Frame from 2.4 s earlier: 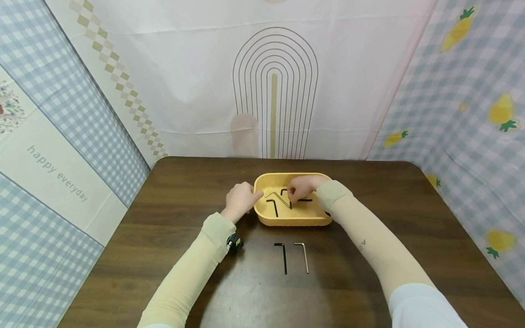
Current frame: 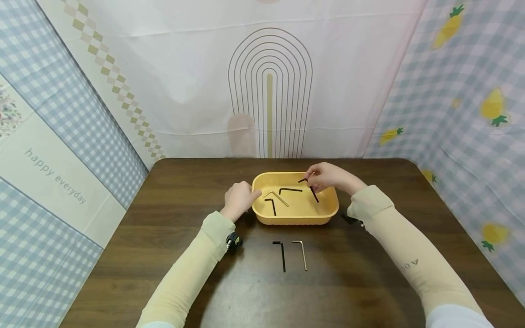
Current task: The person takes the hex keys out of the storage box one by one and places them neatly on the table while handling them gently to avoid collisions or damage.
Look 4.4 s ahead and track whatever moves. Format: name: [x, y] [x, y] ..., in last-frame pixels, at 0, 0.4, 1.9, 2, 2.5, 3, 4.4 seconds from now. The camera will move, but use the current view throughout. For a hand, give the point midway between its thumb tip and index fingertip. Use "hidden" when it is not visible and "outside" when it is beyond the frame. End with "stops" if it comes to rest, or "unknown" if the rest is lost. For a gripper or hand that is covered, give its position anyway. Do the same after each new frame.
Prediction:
black hex key: [312, 189] [319, 197] [326, 248] stops
right hand: [308, 182] [316, 189] [322, 235] stops

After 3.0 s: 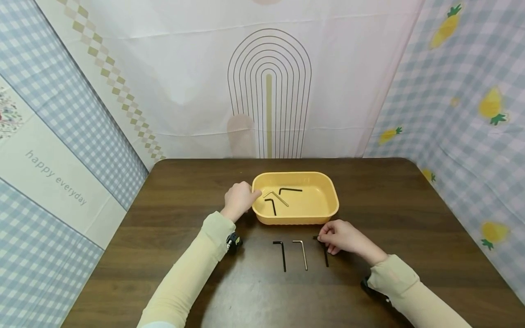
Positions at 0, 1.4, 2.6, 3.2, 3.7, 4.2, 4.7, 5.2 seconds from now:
right hand: [321, 239] [321, 239] [323, 239] [325, 207] [316, 184] [293, 173] [277, 165] [273, 185]

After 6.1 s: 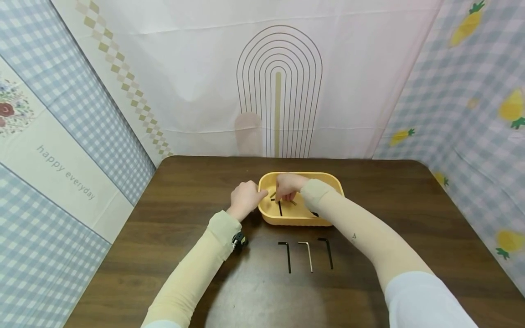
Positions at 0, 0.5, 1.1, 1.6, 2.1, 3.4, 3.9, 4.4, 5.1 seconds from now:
black hex key: [280, 206] [280, 210] [283, 210] [283, 209] [282, 208] [288, 192] [302, 183] [321, 183] [339, 200]
right hand: [280, 200] [279, 206] [280, 208] [280, 208] [279, 206] [284, 183] [299, 173] [317, 175] [336, 189]

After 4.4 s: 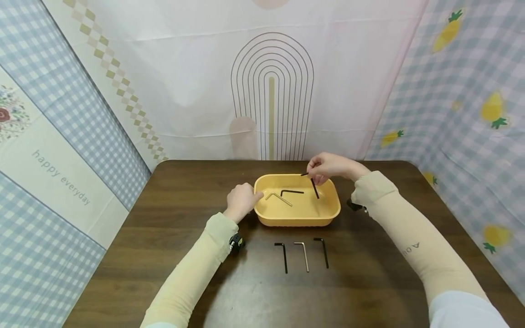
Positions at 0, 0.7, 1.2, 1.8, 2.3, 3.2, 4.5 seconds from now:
black hex key: [313, 184] [331, 199] [341, 211] [344, 242] [343, 245] stops
right hand: [310, 176] [328, 190] [339, 201] [341, 226] [338, 234] [341, 239] [341, 239]

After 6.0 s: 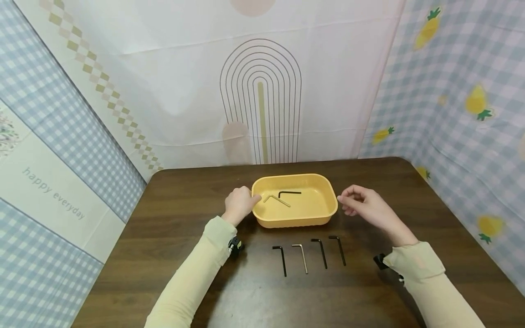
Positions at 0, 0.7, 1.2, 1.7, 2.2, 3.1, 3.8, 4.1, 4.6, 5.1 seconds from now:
right hand: [341, 198] [316, 176] [307, 162] [294, 161] [286, 172] [288, 194] [293, 199] stops

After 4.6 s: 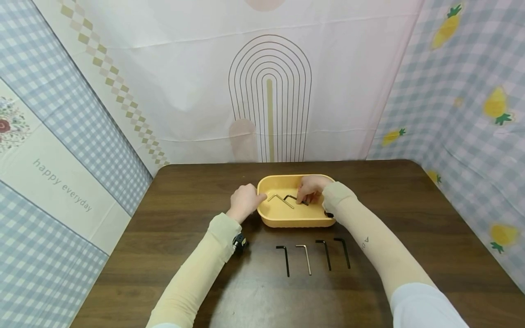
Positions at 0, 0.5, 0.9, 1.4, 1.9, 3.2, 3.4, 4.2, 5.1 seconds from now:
black hex key: [296, 199] [296, 199] [295, 197] [295, 197] [295, 194] [341, 180] [353, 187] [373, 217] [369, 237]
right hand: [301, 200] [302, 199] [300, 199] [301, 197] [299, 199] [343, 184] [355, 190] [377, 222] [374, 242]

